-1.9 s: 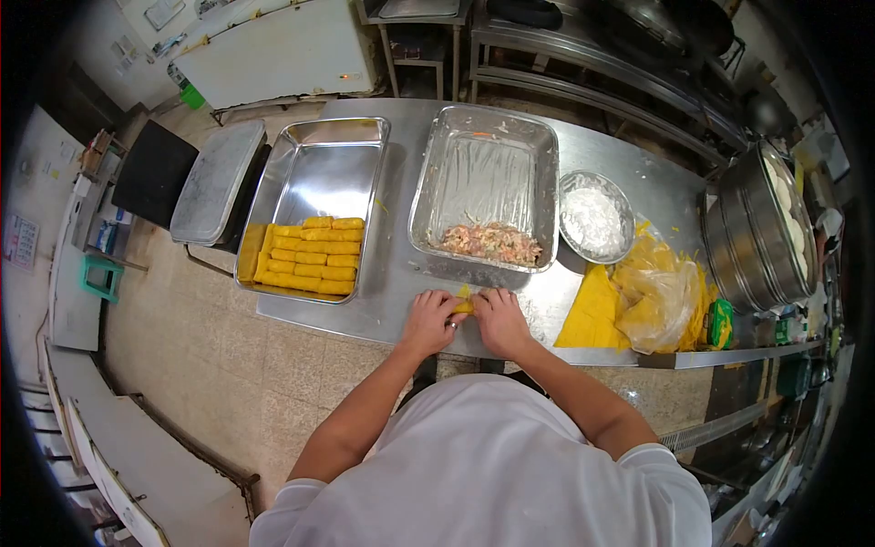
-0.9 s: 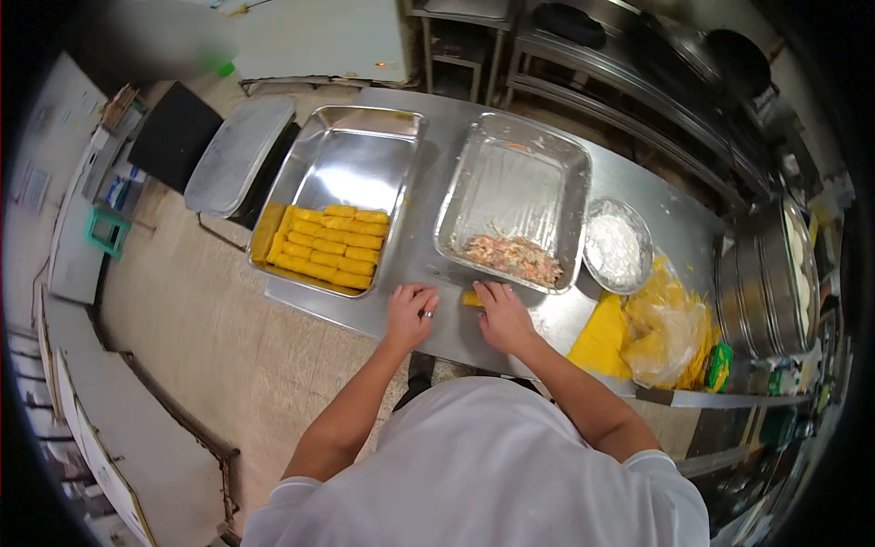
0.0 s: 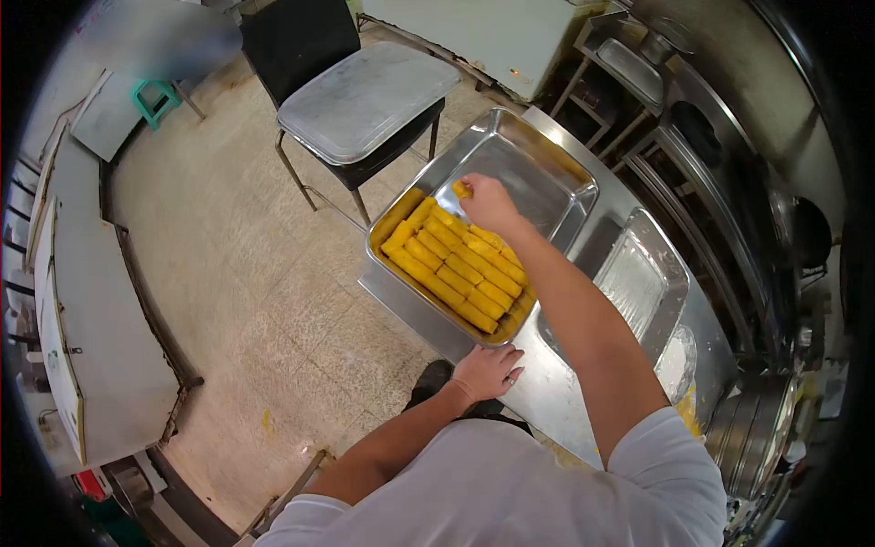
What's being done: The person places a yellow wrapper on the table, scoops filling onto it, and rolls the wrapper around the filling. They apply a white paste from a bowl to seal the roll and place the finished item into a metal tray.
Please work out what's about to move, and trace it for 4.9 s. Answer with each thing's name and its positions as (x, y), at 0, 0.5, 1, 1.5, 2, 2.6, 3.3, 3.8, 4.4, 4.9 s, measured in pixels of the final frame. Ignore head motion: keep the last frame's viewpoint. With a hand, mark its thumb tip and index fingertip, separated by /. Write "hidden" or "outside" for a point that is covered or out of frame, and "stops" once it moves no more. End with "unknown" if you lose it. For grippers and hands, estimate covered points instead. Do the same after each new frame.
yellow filled roll: (463, 190) (452, 207) (459, 211) stops
yellow triangular wrapper: (634, 437) (634, 437) (634, 437) (638, 441) (628, 434) (656, 448) (564, 404) stops
left hand: (518, 370)/(520, 353) (520, 371)/(520, 352) (520, 372)/(521, 352) (584, 431)/(593, 424) (615, 460)/(625, 451) (626, 428)/(621, 426) (551, 391)/(564, 372) (552, 414)/(566, 387) (555, 413)/(567, 384) (549, 411)/(559, 396)
right hand: (466, 199)/(465, 183) (463, 205)/(448, 190) (538, 347)/(537, 341) (612, 455)/(618, 448) (624, 453)/(620, 454) (641, 463)/(642, 461) (607, 425)/(613, 415) (584, 411)/(585, 410) (678, 442)/(683, 436) (616, 388)/(627, 365)

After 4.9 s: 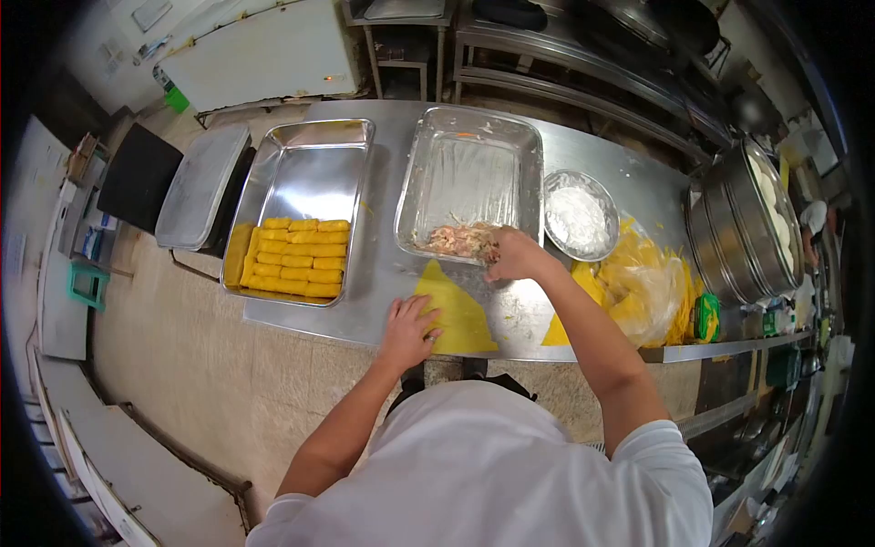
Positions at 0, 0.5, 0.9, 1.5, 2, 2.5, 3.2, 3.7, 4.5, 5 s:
portion of minced meat filling: (491, 253) (488, 255) (478, 255) (436, 332) (443, 328) (450, 328) (450, 328) hidden hidden hidden
left hand: (438, 332)/(438, 313) (445, 329)/(442, 308) (445, 330)/(441, 309) (424, 339)/(424, 311) (426, 340)/(424, 310) (414, 335)/(405, 315) (416, 342)/(408, 343) (450, 351)/(448, 327) (440, 359)/(449, 319) (441, 342)/(449, 324)
right hand: (489, 272)/(493, 244) (489, 274)/(494, 258) (480, 271)/(485, 257) (443, 334)/(439, 327) (460, 329)/(453, 324) (489, 312)/(488, 308) (485, 327)/(488, 326) (465, 331)/(467, 324) (465, 351)/(456, 324) (465, 348)/(460, 331)

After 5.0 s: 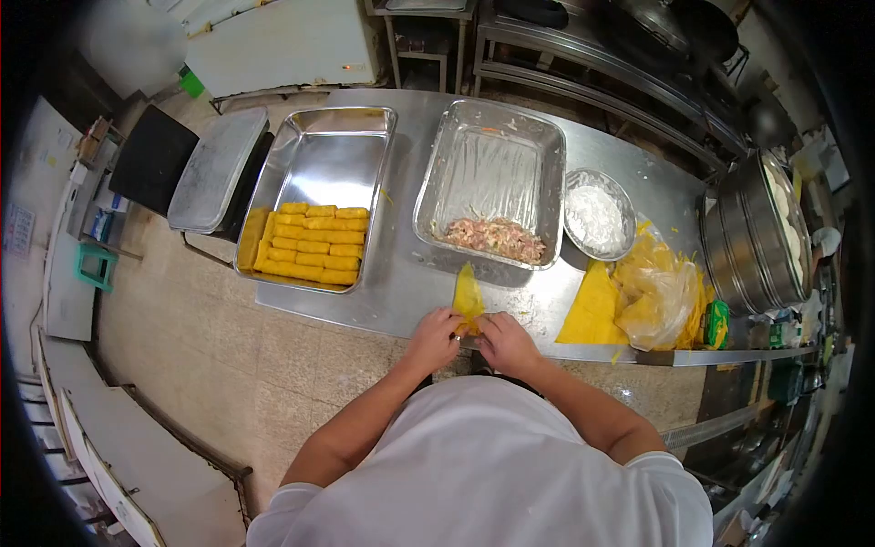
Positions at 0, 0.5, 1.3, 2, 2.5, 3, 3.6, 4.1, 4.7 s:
left hand: (456, 334)/(465, 316) (462, 331)/(464, 313) (465, 314)/(465, 305) (465, 317)/(471, 301) (474, 327)/(480, 311) stops
right hand: (481, 341)/(477, 324) (478, 335)/(471, 319) (477, 322)/(475, 309) (555, 267)/(561, 240) (595, 241)/(584, 231) (533, 299)/(514, 281) (534, 300)/(530, 273) (506, 316)/(484, 294) (508, 317)/(486, 296)

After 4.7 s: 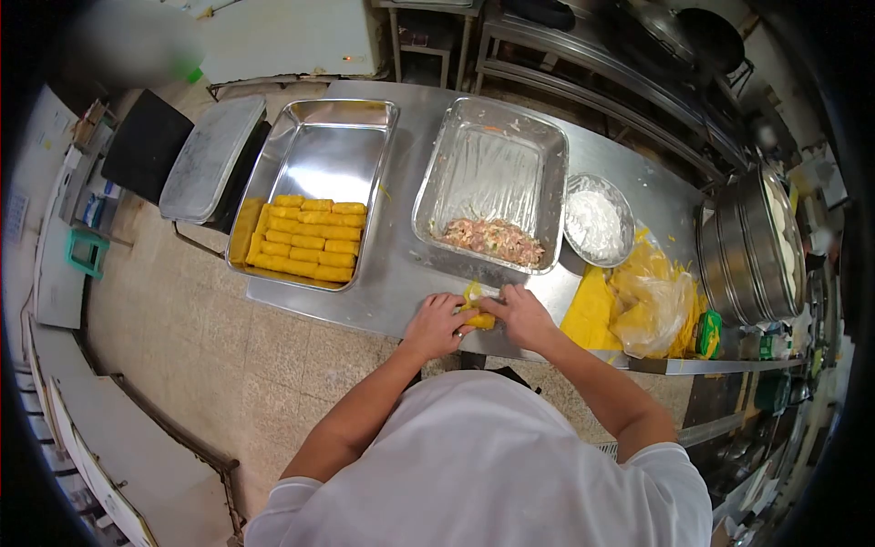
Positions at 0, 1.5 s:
left hand: (469, 330)/(475, 312) (469, 310)/(469, 297)
right hand: (505, 320)/(483, 298) (484, 314)/(483, 298)

